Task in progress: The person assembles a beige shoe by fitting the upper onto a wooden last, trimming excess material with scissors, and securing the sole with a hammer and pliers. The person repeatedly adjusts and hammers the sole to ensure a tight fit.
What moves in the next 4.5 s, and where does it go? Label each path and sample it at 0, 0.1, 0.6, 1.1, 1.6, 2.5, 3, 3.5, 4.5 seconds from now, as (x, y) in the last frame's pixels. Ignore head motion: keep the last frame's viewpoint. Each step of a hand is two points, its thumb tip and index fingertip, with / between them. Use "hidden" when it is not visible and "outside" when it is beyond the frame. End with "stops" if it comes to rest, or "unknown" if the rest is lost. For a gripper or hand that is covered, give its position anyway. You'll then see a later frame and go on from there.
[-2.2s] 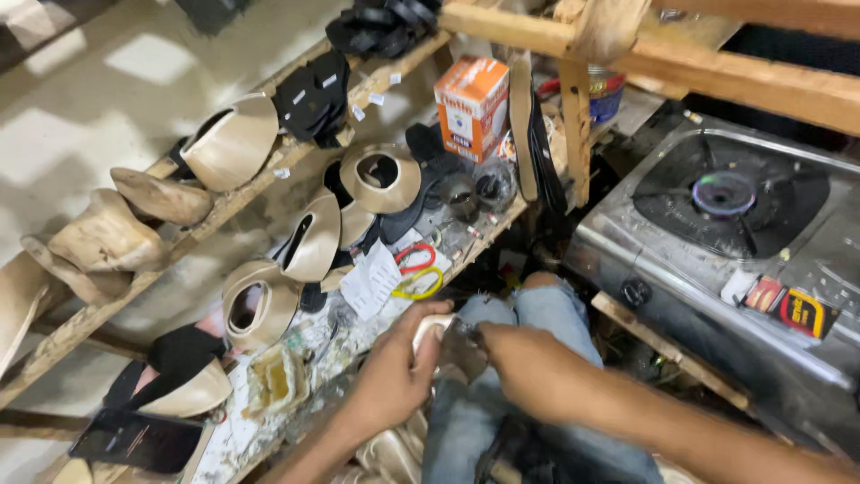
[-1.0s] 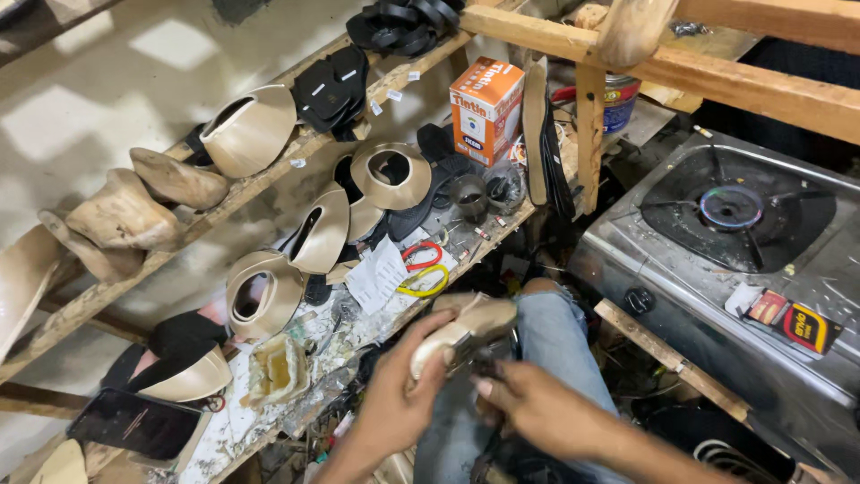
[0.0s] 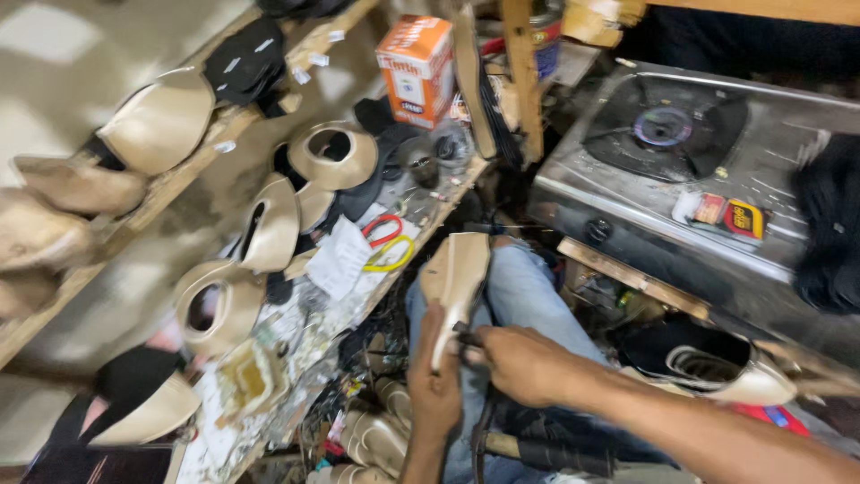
beige shoe on wooden last: (454, 289) (453, 287) (450, 286) (453, 285) (453, 285) (478, 277) (502, 283) (501, 299) (503, 315)
dark metal pliers: (473, 346) (466, 339) (460, 340) (460, 344) (458, 332) (394, 204) stops
hammer with black-wrapped handle: (535, 452) (535, 452) (535, 452) (535, 452) (535, 452) hidden hidden (559, 382) (537, 301)
left hand: (448, 342)/(438, 310) (434, 336)/(431, 308) (438, 337)/(426, 306) (437, 329)/(429, 304) (430, 321)/(426, 299) (468, 234)/(449, 215) (462, 223)/(479, 214) (460, 219)/(484, 224) (463, 249)/(476, 252)
right hand: (485, 358)/(482, 350) (476, 350)/(474, 342) (479, 362)/(478, 352) (480, 357)/(475, 348) (465, 349)/(463, 343) (494, 231)/(471, 242) (509, 246)/(505, 235) (551, 370)/(542, 356) (560, 276)/(537, 304)

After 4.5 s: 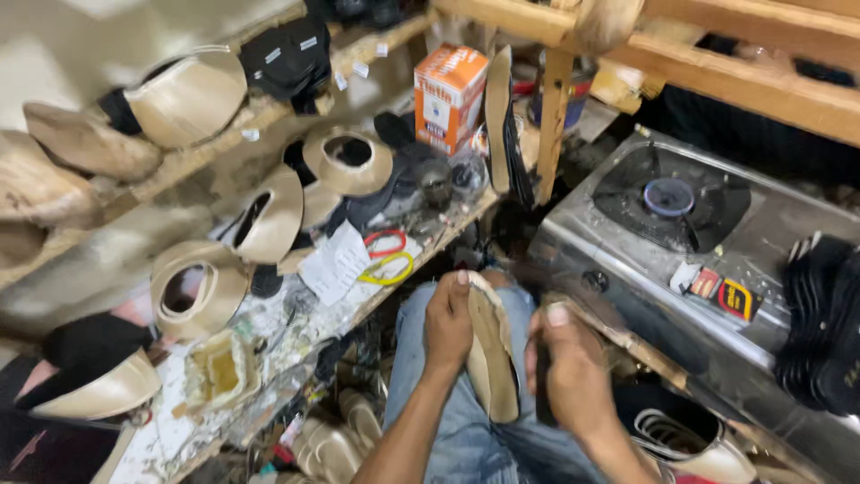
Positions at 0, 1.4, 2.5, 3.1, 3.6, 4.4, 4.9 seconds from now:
beige shoe on wooden last: (489, 350) (496, 355) (483, 324) (606, 286) (601, 256) (503, 326) (529, 323)
hammer with black-wrapped handle: (544, 350) (546, 387) hidden hidden hidden hidden hidden
left hand: (462, 276)/(473, 282) (442, 287)/(508, 282) (389, 272)/(449, 256) (469, 306)/(469, 284) (502, 304)/(490, 271) (513, 335)/(499, 286) (541, 349)/(510, 286)
right hand: (552, 321)/(523, 345) (537, 387)/(532, 364) (543, 335)/(542, 294) (646, 306)/(593, 299) (639, 287)/(644, 258) (503, 323)/(507, 287) (526, 342)/(509, 294)

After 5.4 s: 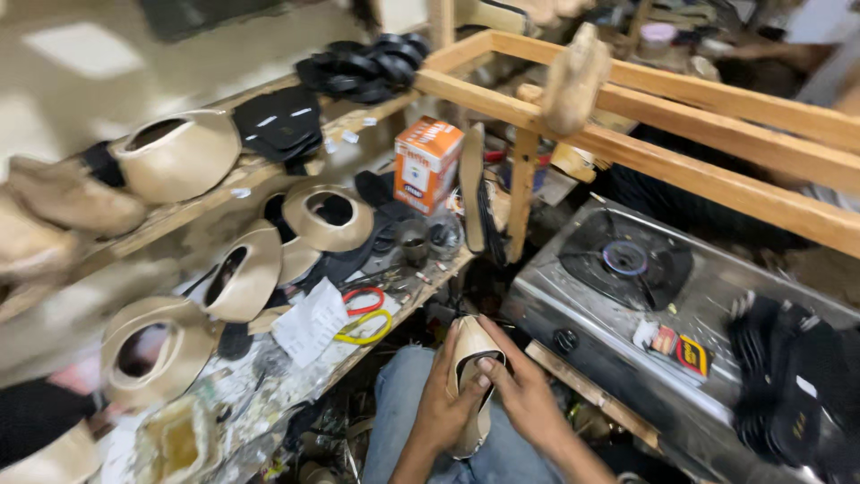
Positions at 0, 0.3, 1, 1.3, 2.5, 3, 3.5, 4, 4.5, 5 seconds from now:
beige shoe on wooden last: (473, 383) (467, 381) (466, 379) (467, 380) (456, 400) (457, 398) (460, 400) (459, 397) (467, 396) (477, 463)
left hand: (489, 378)/(454, 324) (480, 372)/(445, 320) (461, 378)/(450, 344) (457, 376)/(448, 340) (423, 357)/(438, 332) (470, 387)/(438, 325) (451, 354)/(450, 325) (479, 376)/(448, 318) (484, 367)/(450, 330) (485, 476)/(447, 406)
right hand: (479, 364)/(482, 322) (478, 358)/(489, 330) (488, 393)/(487, 371) (492, 384)/(481, 371) (482, 383)/(473, 388) (475, 371)/(476, 384) (481, 369)/(481, 382) (475, 359)/(483, 362) (484, 364)/(485, 352) (512, 474)/(497, 436)

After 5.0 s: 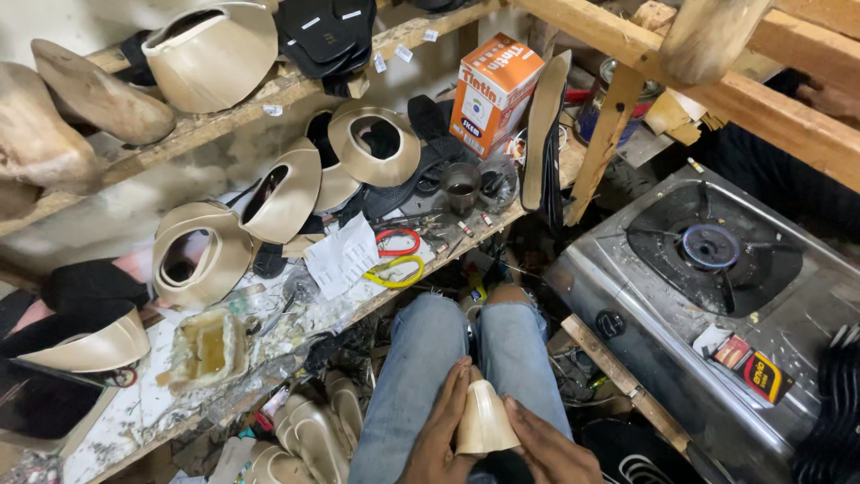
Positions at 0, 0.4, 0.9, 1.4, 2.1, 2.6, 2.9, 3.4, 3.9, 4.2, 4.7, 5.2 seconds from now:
beige shoe on wooden last: (485, 423) (481, 359) (476, 364) (474, 370) (481, 328) (509, 309) (486, 327) (459, 326) (471, 388) (467, 390) (488, 395) (489, 393)
left hand: (490, 439)/(465, 365) (482, 344)/(469, 297) (495, 338)/(488, 313) (474, 351)/(479, 319) (467, 243)/(463, 218) (458, 252)/(466, 231) (445, 271)/(457, 270) (427, 275)/(446, 275) (429, 361)/(449, 335) (428, 370)/(433, 352) (451, 369)/(460, 354) (444, 353)/(451, 346)
right hand: (518, 440)/(511, 402) (508, 348)/(507, 314) (499, 355)/(504, 350) (493, 372)/(500, 363) (483, 355)/(508, 297) (508, 350)/(541, 300) (477, 357)/(515, 299) (454, 355)/(480, 308) (485, 394)/(475, 358) (477, 385)/(475, 355) (495, 401)/(494, 342) (470, 381)/(474, 340)

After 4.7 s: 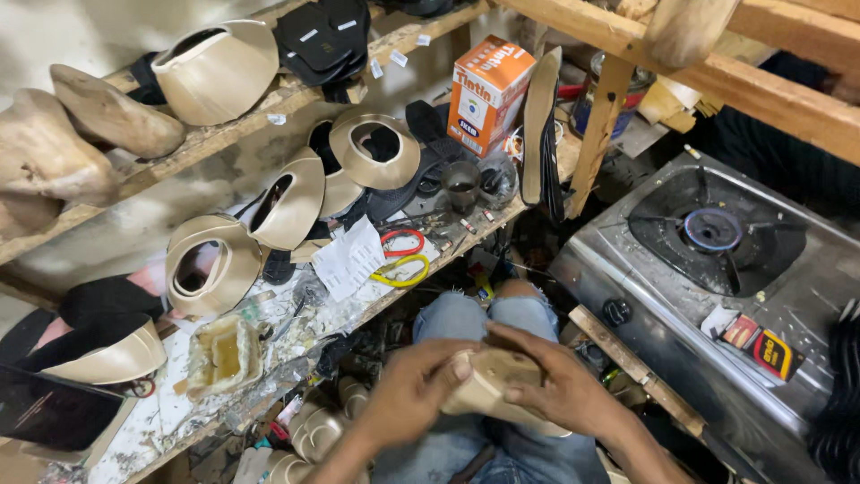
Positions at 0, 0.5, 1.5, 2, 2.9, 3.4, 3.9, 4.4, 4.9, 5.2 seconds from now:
beige shoe on wooden last: (500, 387) (501, 386) (747, 253) (745, 202) (436, 347) (431, 358) (422, 362) (420, 356) (420, 338) (426, 340)
dark metal pliers: (422, 221) (422, 221) (422, 221) (422, 221) (422, 221) (422, 221) (420, 224) (419, 227) (482, 295) (473, 333)
left hand: (462, 363)/(470, 348) (454, 349)/(461, 342) (463, 306)/(481, 295) (489, 324)/(498, 313) (435, 361)/(424, 319) (420, 357)/(420, 324) (408, 343)/(408, 324) (417, 334)/(408, 321) (416, 337)/(418, 306) (431, 336)/(422, 308)
right hand: (507, 394)/(502, 336) (481, 376)/(483, 336) (701, 288)/(749, 267) (715, 253)/(789, 206) (449, 340)/(441, 312) (446, 337)/(441, 323) (395, 230)/(397, 210) (389, 216)/(404, 206) (462, 318)/(462, 306) (471, 349)/(480, 336)

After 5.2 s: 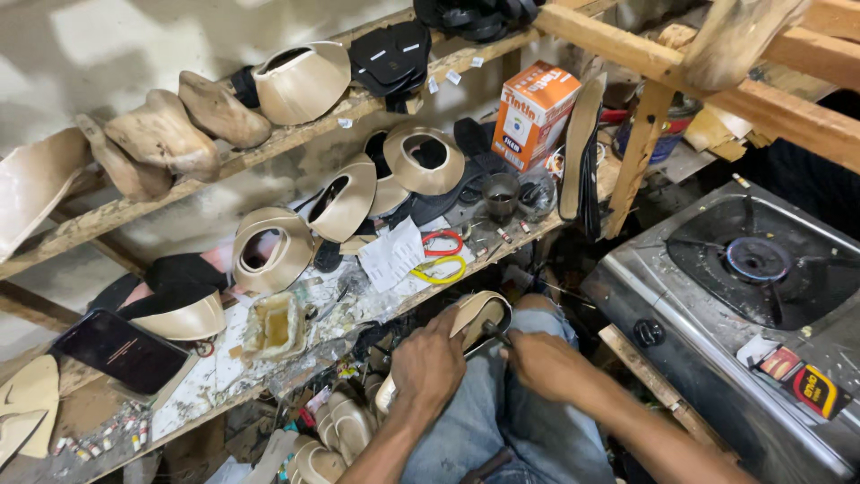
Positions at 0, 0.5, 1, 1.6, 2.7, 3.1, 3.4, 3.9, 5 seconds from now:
beige shoe on wooden last: (454, 339) (450, 337) (451, 337) (445, 353) (453, 345) (461, 349) (469, 314) (476, 326) (470, 333)
dark metal pliers: (500, 337) (470, 336) (494, 342) (476, 381) (513, 405) (525, 385) (545, 296) (498, 322) (489, 362)
left hand: (459, 336)/(453, 309) (456, 336)/(448, 306) (462, 322)/(450, 297) (453, 319)/(453, 314) (467, 310)/(450, 299) (510, 299)/(497, 251) (452, 301)/(427, 255) (471, 304)/(443, 292) (440, 364)/(438, 325)
right hand: (497, 352)/(506, 342) (479, 345)/(483, 338) (511, 355)/(506, 349) (491, 401)/(488, 389) (514, 418)/(521, 416) (507, 391)/(519, 383) (518, 311)/(525, 299) (520, 355)/(515, 340) (495, 378)/(497, 372)

